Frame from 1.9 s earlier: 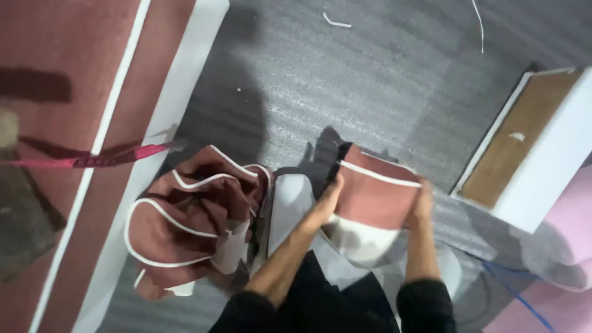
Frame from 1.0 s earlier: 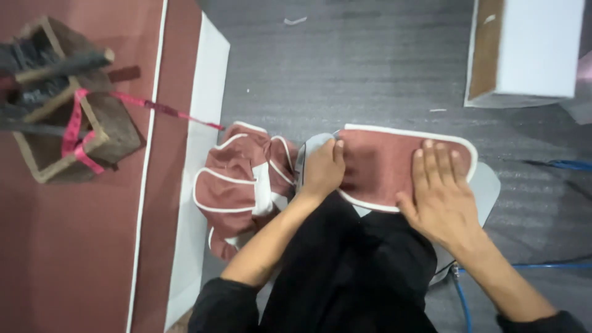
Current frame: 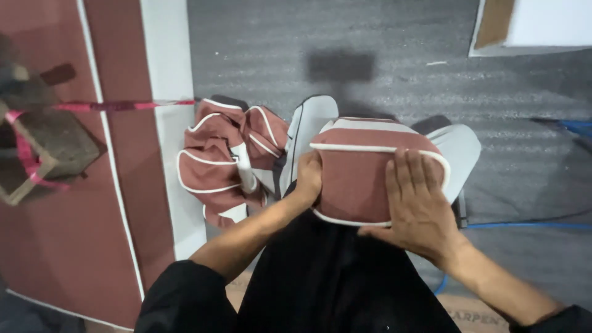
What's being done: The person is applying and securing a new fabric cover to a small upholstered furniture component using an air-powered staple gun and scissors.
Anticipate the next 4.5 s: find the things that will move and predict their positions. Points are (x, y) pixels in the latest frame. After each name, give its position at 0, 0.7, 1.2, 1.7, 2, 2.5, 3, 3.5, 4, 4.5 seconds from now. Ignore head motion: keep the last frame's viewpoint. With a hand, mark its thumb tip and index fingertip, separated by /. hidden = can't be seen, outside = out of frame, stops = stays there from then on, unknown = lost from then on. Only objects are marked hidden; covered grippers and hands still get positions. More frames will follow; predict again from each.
red and white upholstered armrest: (375, 172) (375, 177) (362, 176) (357, 178) (380, 166) (387, 158) (373, 149) (354, 148) (365, 135) (371, 139)
yellow pneumatic staple gun: (460, 213) (460, 213) (460, 213) (460, 213) (455, 213) (524, 179) (247, 152) (253, 144) (306, 140) (500, 178)
left hand: (317, 159)/(326, 165) (314, 160)/(314, 163) (314, 152)/(319, 162) (310, 150)/(315, 146) (317, 139)/(327, 150) (330, 130)/(337, 138) (335, 115)/(342, 120) (340, 121)/(331, 98) (326, 106)/(339, 111) (326, 171)/(325, 162)
right hand: (362, 229)/(396, 161) (332, 241)/(320, 184) (432, 162)/(445, 141) (499, 172)/(476, 165) (438, 198)/(440, 198) (521, 193)/(526, 183) (282, 152)/(302, 131) (285, 151)/(311, 137) (359, 165)/(381, 128) (496, 174)/(506, 171)

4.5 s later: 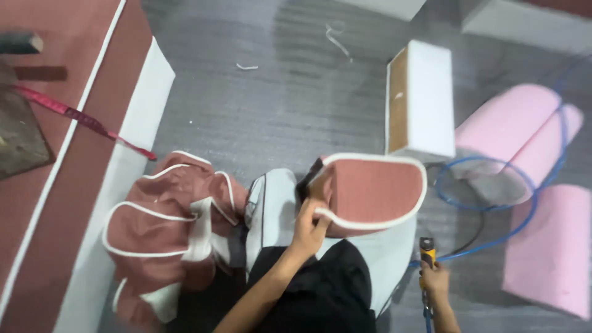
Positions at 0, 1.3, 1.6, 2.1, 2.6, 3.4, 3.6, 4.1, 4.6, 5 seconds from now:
red and white upholstered armrest: (368, 191) (325, 197) (322, 191) (327, 182) (330, 184) (333, 211) (335, 211) (337, 204) (331, 193) (337, 192)
yellow pneumatic staple gun: (427, 261) hidden hidden hidden hidden hidden hidden hidden (351, 135) (306, 138)
left hand: (330, 214)/(326, 208) (300, 157)/(301, 165) (298, 157)/(299, 168) (297, 163)/(298, 175) (302, 160)/(303, 170) (304, 163)/(301, 178) (304, 164)/(302, 179) (305, 158)/(302, 174) (313, 149)/(310, 164) (311, 155)/(305, 157)
right hand: (423, 259)/(428, 259) (362, 173)/(363, 171) (340, 158)/(342, 150) (319, 148)/(320, 129) (306, 141)/(310, 138) (422, 281)/(428, 284) outside (429, 305)/(434, 307) (348, 140)/(350, 142) (294, 147)/(309, 141)

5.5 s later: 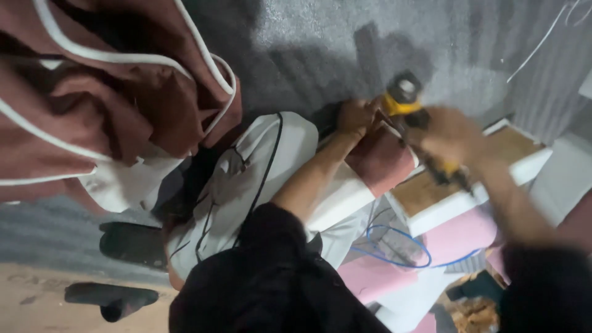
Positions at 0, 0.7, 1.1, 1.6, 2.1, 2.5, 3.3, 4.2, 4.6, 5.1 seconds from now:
red and white upholstered armrest: (363, 171) (361, 167) (362, 163) (387, 158) (370, 167) (380, 170) (372, 184) (370, 167) (366, 166) (371, 167)
yellow pneumatic staple gun: (421, 125) (488, 232) (480, 227) (480, 227) (480, 227) (452, 238) (379, 185) (420, 235) (450, 162) (396, 147)
left hand: (382, 99)/(373, 111) (346, 111)/(327, 126) (328, 111)/(322, 114) (348, 110)/(337, 125) (359, 114)/(348, 130) (377, 124)/(366, 136) (375, 146)/(377, 138) (383, 108)/(377, 117) (392, 101)/(384, 110) (394, 111)/(391, 97)
right hand: (408, 136)/(417, 132) (480, 233)/(503, 239) (429, 178)/(418, 159) (414, 157)/(449, 149) (417, 193)/(428, 187) (448, 230)/(459, 232) (368, 184)/(389, 191) (412, 234)/(409, 230) (435, 164)/(435, 163) (381, 145)/(392, 127)

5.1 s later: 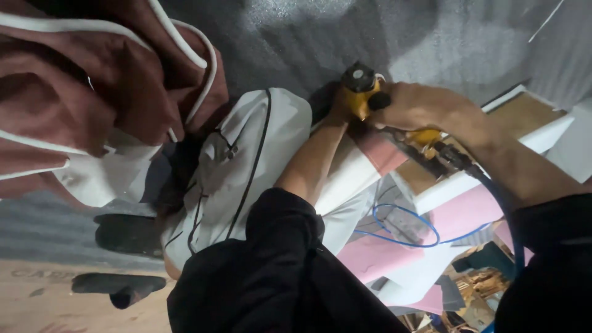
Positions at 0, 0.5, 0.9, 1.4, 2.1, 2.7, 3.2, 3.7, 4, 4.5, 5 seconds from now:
red and white upholstered armrest: (363, 159) (372, 153) (461, 166) (447, 150) (480, 150) (446, 161) (398, 152) (400, 155) (399, 154) (408, 165) (415, 163)
yellow pneumatic staple gun: (388, 116) (436, 250) (359, 266) (397, 310) stops
left hand: (380, 94)/(375, 80) (396, 95)/(380, 96) (411, 127)/(398, 117) (435, 140)/(432, 101) (486, 172)/(483, 121) (411, 104)/(382, 49) (398, 81)/(363, 51) (391, 85)/(356, 67) (379, 83)/(356, 78) (405, 100)/(388, 77) (412, 107)/(386, 73)
right hand: (370, 120)/(380, 101) (410, 247)/(413, 246) (359, 251)/(356, 250) (445, 293)/(448, 289) (421, 180)/(405, 159) (473, 171)/(498, 177) (430, 174)/(420, 156) (444, 171)/(425, 156) (445, 173)/(426, 156) (449, 173)/(432, 157) (447, 186)/(425, 181)

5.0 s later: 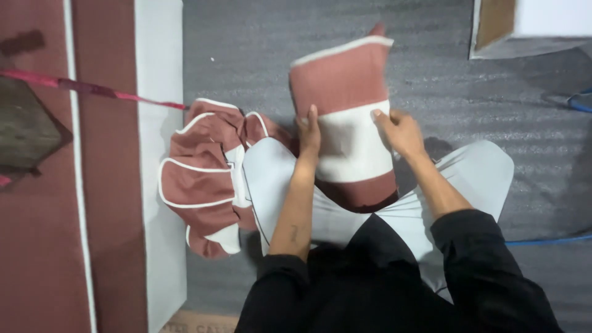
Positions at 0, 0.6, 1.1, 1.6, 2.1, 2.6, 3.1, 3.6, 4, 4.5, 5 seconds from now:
red and white upholstered armrest: (344, 128) (339, 80) (333, 64) (336, 64) (329, 81) (337, 75) (333, 84) (336, 74) (333, 85) stops
left hand: (312, 108)/(300, 108) (341, 83)/(315, 63) (364, 30)/(363, 29) (364, 30)/(363, 27) (363, 41)/(361, 44) (359, 46)/(358, 44) (357, 56)/(360, 42) (359, 49)/(361, 46) (353, 66)/(360, 57) (356, 60)/(359, 57) (359, 57)/(360, 54)
right hand: (375, 115)/(382, 123) (380, 58)/(371, 65) (368, 51)/(366, 51) (372, 35)/(372, 31) (364, 52)/(369, 51) (368, 52)/(368, 47) (362, 60)/(371, 55) (370, 50)/(370, 44) (366, 60)/(373, 58) (368, 60)/(376, 60) (362, 66)/(373, 65)

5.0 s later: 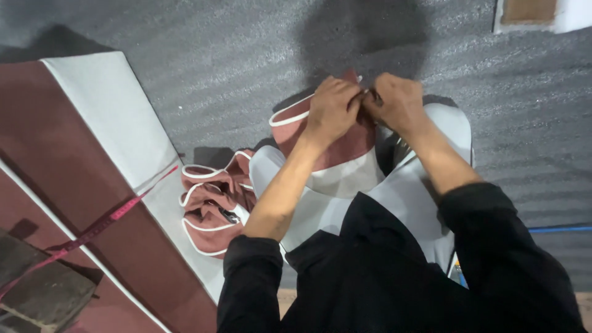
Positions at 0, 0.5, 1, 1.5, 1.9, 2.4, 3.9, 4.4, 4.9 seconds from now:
left hand: (359, 98)/(359, 94) (360, 92)/(360, 86) (361, 93)/(363, 86) (361, 100)/(365, 85) (361, 100)/(364, 94) (356, 102)/(356, 95) (348, 107)/(342, 87) (343, 109)/(340, 105) (353, 104)/(349, 96)
right hand: (366, 93)/(379, 93) (373, 90)/(370, 84) (369, 88)/(369, 84) (371, 89)/(371, 85) (368, 95)/(372, 97) (385, 89)/(385, 98) (361, 83)/(355, 88) (362, 89)/(359, 99) (370, 84)/(366, 86)

